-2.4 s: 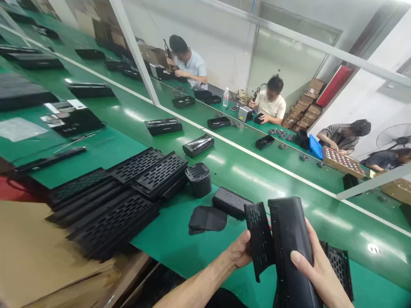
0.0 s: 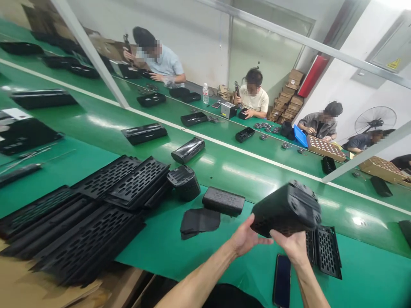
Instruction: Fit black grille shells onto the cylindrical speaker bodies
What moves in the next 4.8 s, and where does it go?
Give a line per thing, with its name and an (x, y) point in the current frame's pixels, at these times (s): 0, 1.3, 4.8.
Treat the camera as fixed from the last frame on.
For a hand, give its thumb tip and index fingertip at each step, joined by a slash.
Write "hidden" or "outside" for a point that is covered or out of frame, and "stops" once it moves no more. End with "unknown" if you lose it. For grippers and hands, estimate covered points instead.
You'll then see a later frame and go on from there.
black cylindrical speaker body: (286, 210) (265, 238) (288, 189)
black perforated grille shell: (283, 228) (261, 250) (289, 188)
left hand: (253, 213)/(264, 209) (243, 230)/(245, 207) unknown
right hand: (271, 229)/(287, 202) (285, 248)/(290, 228) (263, 246)/(263, 250)

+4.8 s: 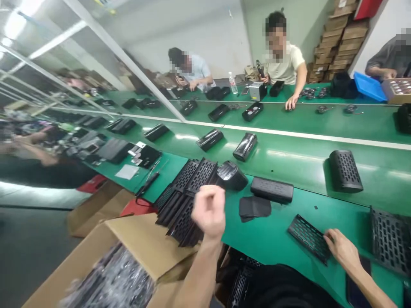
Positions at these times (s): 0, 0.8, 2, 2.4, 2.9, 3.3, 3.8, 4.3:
black perforated grille shell: (310, 239) (318, 239) (309, 240) (310, 241) (313, 240) (312, 241) (313, 239) (310, 238)
black mesh fabric sheet: (255, 207) (257, 210) (306, 244) (307, 245) (310, 244) (308, 245) (308, 242) (306, 242)
right hand: (325, 236)/(325, 239) (292, 230)/(294, 224) (325, 247)/(328, 248) (326, 242)/(328, 243) (329, 240)/(331, 234) (330, 241)/(338, 252) (335, 242)/(339, 249) (333, 239)/(336, 247)

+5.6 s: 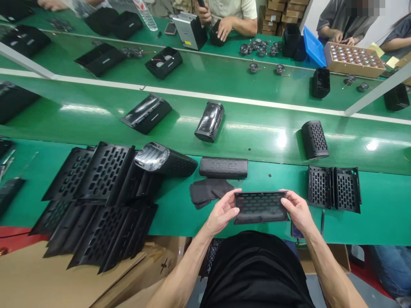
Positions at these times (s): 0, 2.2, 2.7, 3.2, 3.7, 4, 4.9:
black perforated grille shell: (261, 207) (217, 191) (234, 179) (264, 182) (272, 183) (273, 182) (276, 182)
black mesh fabric sheet: (261, 208) (205, 186) (222, 178) hidden hidden hidden hidden
black cylindrical speaker body: (209, 121) hidden (294, 140) (280, 186) (273, 190) (280, 179) (278, 179)
left hand: (239, 209)/(241, 191) (187, 188)/(219, 182) (200, 173)/(237, 164) (246, 198)/(268, 171) (258, 202)/(274, 174) (262, 192)/(271, 165) (235, 194)/(239, 144)

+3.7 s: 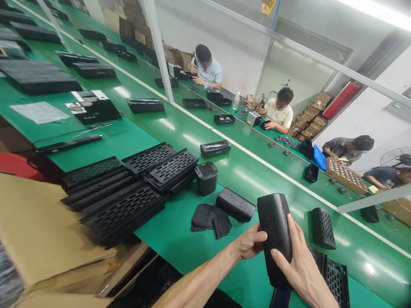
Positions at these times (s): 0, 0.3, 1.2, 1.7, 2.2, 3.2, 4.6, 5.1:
black perforated grille shell: (265, 244) (266, 244) (270, 244) (264, 253) (258, 264) (252, 265) hidden outside
black cylindrical speaker body: (276, 238) (283, 232) (281, 231) (267, 236) (269, 245) (256, 262) hidden outside
black mesh fabric sheet: hidden hidden hidden hidden hidden (224, 224) (215, 226) (210, 225)
left hand: (268, 237)/(280, 224) (273, 230)/(279, 217) (261, 219)/(269, 192) (257, 244)/(262, 206) (257, 235)/(259, 208) (249, 240)/(251, 231) (215, 229)/(210, 234) (215, 235)/(211, 240)
right hand: (277, 247)/(288, 215) (284, 248)/(298, 216) (303, 262)/(321, 234) (277, 262)/(280, 224) (291, 269)/(303, 242) (287, 262)/(281, 255) unknown

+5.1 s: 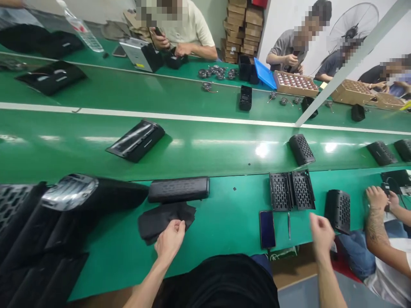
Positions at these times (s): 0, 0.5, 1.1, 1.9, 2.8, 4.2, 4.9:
black perforated grille shell: (281, 191) (281, 197) (232, 205) (232, 205) (232, 205) (231, 217) (227, 227)
black mesh fabric sheet: (173, 217) (155, 232) (209, 228) (225, 221) (230, 217) (231, 219) (226, 230)
left hand: (183, 223)/(182, 228) (150, 238)/(151, 240) (194, 224)/(201, 221) (213, 216)/(214, 213) (216, 209)/(217, 208) (215, 208)/(211, 213) (205, 222)/(207, 216)

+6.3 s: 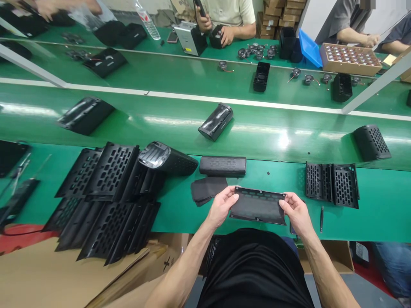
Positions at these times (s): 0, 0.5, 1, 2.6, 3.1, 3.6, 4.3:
black perforated grille shell: (258, 206) (258, 206) (256, 208) (156, 253) (161, 239) (204, 211) (253, 206)
black mesh fabric sheet: (258, 208) (258, 207) (256, 208) (162, 250) (167, 236) (207, 210) hidden
black cylindrical speaker body: (168, 160) (168, 160) (168, 160) (166, 151) (241, 162) (287, 193) (280, 202)
left hand: (238, 194)/(241, 189) (236, 200)/(240, 186) (232, 205)/(238, 188) (118, 275)/(157, 234) (131, 244)/(164, 208) (174, 206)/(218, 184) (240, 197)/(273, 172)
right hand: (279, 199)/(283, 199) (282, 198)/(283, 197) (281, 197)/(282, 196) (154, 164)/(178, 134) (252, 163)/(249, 157) (297, 185)/(296, 169) (268, 184)/(282, 134)

